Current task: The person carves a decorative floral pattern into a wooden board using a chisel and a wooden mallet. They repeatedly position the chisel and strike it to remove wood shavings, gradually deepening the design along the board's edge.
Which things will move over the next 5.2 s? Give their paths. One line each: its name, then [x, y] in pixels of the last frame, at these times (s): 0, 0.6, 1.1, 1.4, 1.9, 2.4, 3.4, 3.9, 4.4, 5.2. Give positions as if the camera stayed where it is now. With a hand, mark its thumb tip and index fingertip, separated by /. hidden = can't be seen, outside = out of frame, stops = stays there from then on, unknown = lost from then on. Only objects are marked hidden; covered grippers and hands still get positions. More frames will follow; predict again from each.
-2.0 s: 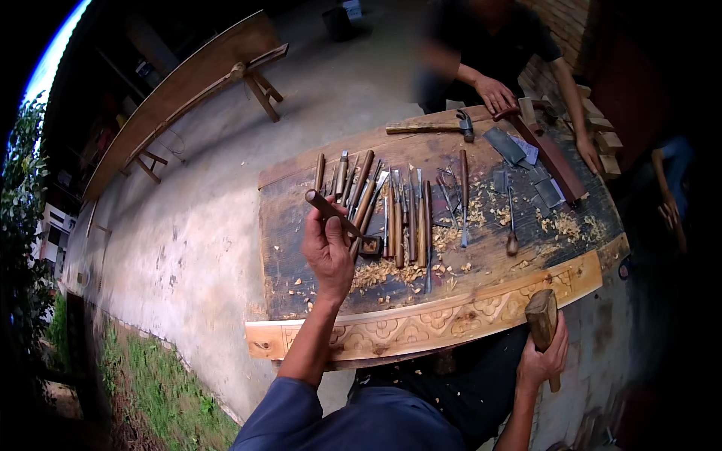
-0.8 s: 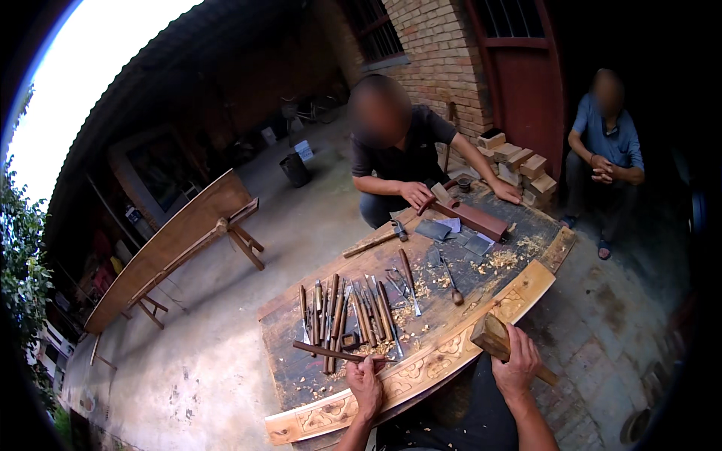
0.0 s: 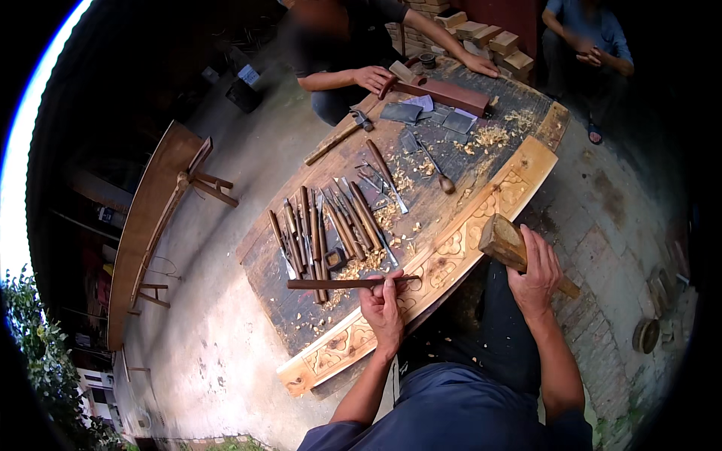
wooden-handled carving chisel: [350, 283] [380, 265] [384, 270] [384, 272] [385, 269] [371, 284] hidden hidden hidden [385, 238]
wooden mallet: [518, 251] [512, 252] [514, 252] [513, 252] [491, 223] [404, 222] [396, 216] [410, 197] [406, 182] [407, 175]
left hand: [387, 280]/[382, 277] [424, 257]/[415, 248] [428, 260]/[420, 253] [429, 259]/[420, 253] [431, 255]/[423, 254] [438, 263]/[424, 246] [438, 275]/[432, 255] [438, 267]/[432, 249] [435, 264]/[429, 252] [428, 233]/[422, 226]
right hand: [517, 256]/[526, 225] [519, 259]/[522, 227] [520, 258]/[523, 227] [518, 258]/[522, 227] [498, 235]/[490, 193] [406, 223]/[387, 193] [353, 271]/[369, 232] [352, 251]/[372, 212] [397, 285]/[385, 198] [412, 177]/[390, 144]

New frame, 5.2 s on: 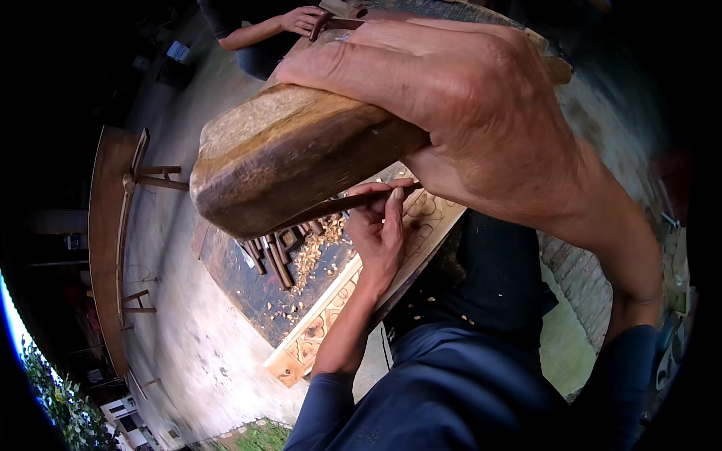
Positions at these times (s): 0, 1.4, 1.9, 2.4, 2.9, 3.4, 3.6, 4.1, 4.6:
wooden-handled carving chisel: [341, 205] [360, 191] [358, 200] [338, 216] [347, 240] [351, 259] [346, 265] hidden hidden
wooden mallet: [344, 135] [239, 33] [356, 140] [373, 138] [372, 143] [357, 177] [328, 207] [391, 139] [348, 118]
left hand: [394, 190]/[385, 182] [406, 201]/[398, 188] [404, 201]/[395, 191] [390, 205]/[377, 204] [400, 212]/[386, 213] [405, 222]/[391, 216] [401, 229]/[392, 220] [404, 235]/[398, 226] [406, 232]/[399, 223]
right hand: [354, 135]/[305, 94] [337, 136]/[275, 94] [355, 119]/[273, 92] [406, 128]/[340, 86] [387, 140]/[332, 97] [371, 151]/[330, 129] [340, 179]/[343, 166] [338, 243]/[325, 219] [317, 237]/[287, 221]

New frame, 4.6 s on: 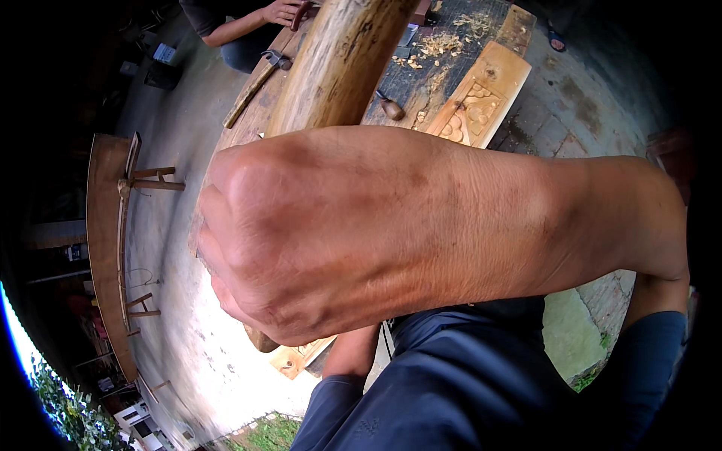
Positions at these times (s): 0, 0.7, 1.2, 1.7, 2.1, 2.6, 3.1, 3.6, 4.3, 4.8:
wooden-handled carving chisel: hidden hidden hidden [287, 182] [255, 188] [304, 185] [355, 184] [355, 165] [321, 144] [337, 137]
wooden mallet: [316, 101] [341, 76] [312, 166] [388, 141] [360, 151] [325, 149] [316, 147] [282, 127] [478, 91] [485, 141]
left hand: [396, 216]/[389, 207] [398, 208]/[391, 199] [400, 172]/[391, 164] [380, 188]/[369, 179] [380, 189]/[360, 172] [390, 185]/[374, 177] [393, 186]/[375, 175] [404, 180]/[394, 165] [367, 160]/[359, 150] [386, 165]/[380, 155]
right hand: [294, 225]/[260, 211] [283, 176]/[222, 174] [325, 113]/[243, 99] [423, 131]/[370, 86] [394, 144]/[329, 98] [365, 131]/[293, 103] [344, 109]/[267, 89] [356, 83]/[270, 58] [468, 134]/[470, 82] [472, 152]/[479, 149]

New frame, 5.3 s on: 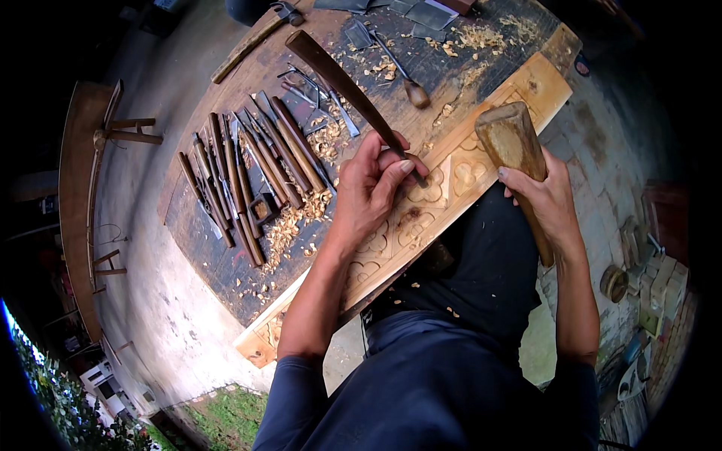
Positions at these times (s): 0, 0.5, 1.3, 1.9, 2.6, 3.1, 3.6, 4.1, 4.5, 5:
wooden-handled carving chisel: [361, 104] [420, 112] [467, 140] [266, 130] [526, 182] [523, 178] [512, 147] [497, 134] [491, 137] [520, 189]
wooden mallet: [516, 158] [527, 125] hidden [571, 133] [579, 169] [575, 160] [582, 159] hidden hidden hidden
left hand: [408, 162]/[404, 146] [415, 174]/[418, 157] [432, 183]/[433, 167] [340, 138]/[319, 106] [526, 196]/[523, 156] [527, 190]/[512, 159] [514, 167]/[493, 142] [505, 154]/[478, 134] [498, 156]/[469, 138] [517, 188]/[496, 167]
right hand: [501, 170]/[507, 164] [507, 146]/[512, 118] unknown

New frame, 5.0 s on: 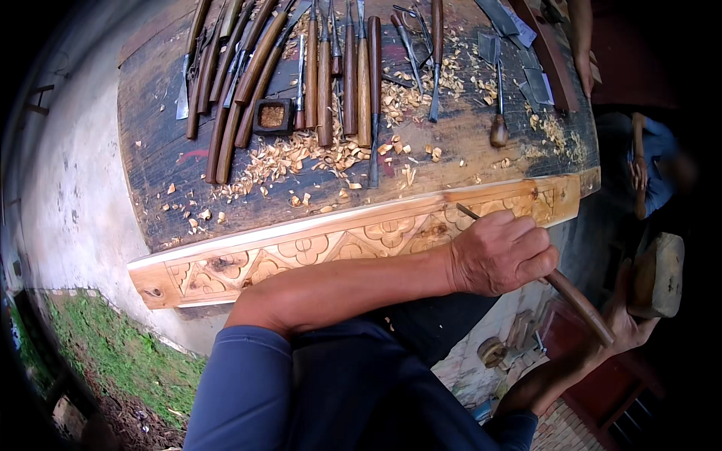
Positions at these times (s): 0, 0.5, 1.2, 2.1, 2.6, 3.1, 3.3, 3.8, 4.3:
wooden-handled carving chisel: [547, 272] [538, 278] [543, 275] [558, 233] [535, 290] [525, 150] [496, 124] [476, 109] [480, 115]
wooden mallet: [652, 280] [621, 290] [625, 290] [651, 284] [638, 276] [511, 267] [512, 267] [508, 264] [514, 252]
left hand: [540, 267]/[545, 248] [534, 296]/[541, 270] [538, 294]/[545, 267] [553, 249]/[549, 222] [528, 286]/[538, 279] [501, 197]/[497, 187] [476, 195]/[477, 186] [472, 184]/[462, 174] [475, 188]/[468, 179]
right hand: [630, 266]/[657, 266] [601, 279]/[627, 275] [604, 275]/[632, 270] [634, 265]/[665, 265] [616, 265]/[642, 265] [492, 274]/[517, 259] [493, 273]/[519, 261] [490, 273]/[522, 254] [497, 265]/[525, 240]

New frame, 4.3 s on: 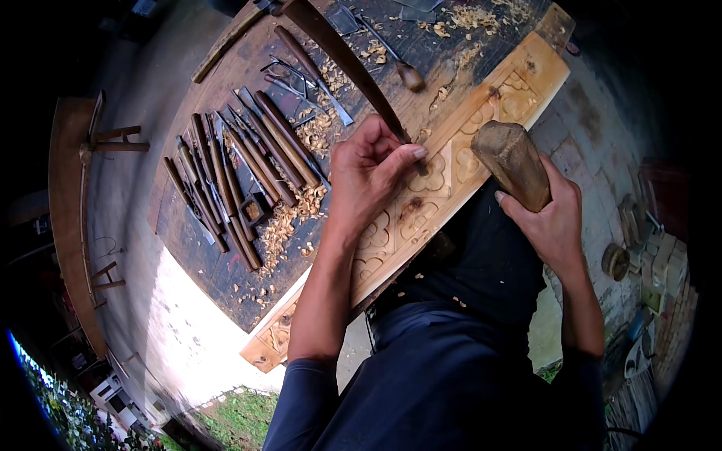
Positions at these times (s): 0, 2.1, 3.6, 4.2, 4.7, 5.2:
wooden-handled carving chisel: [367, 88] [417, 81] [418, 91] [316, 98] [325, 120] [333, 123]
wooden mallet: [516, 168] outside outside [528, 7] [513, 35] hidden
left hand: [420, 145]/[409, 143] [435, 158]/[412, 156] [432, 162]/[411, 159] [391, 129]/[381, 135] [404, 152]/[394, 153] [407, 158]/[397, 157]
right hand: [506, 194]/[519, 148] outside outside unknown

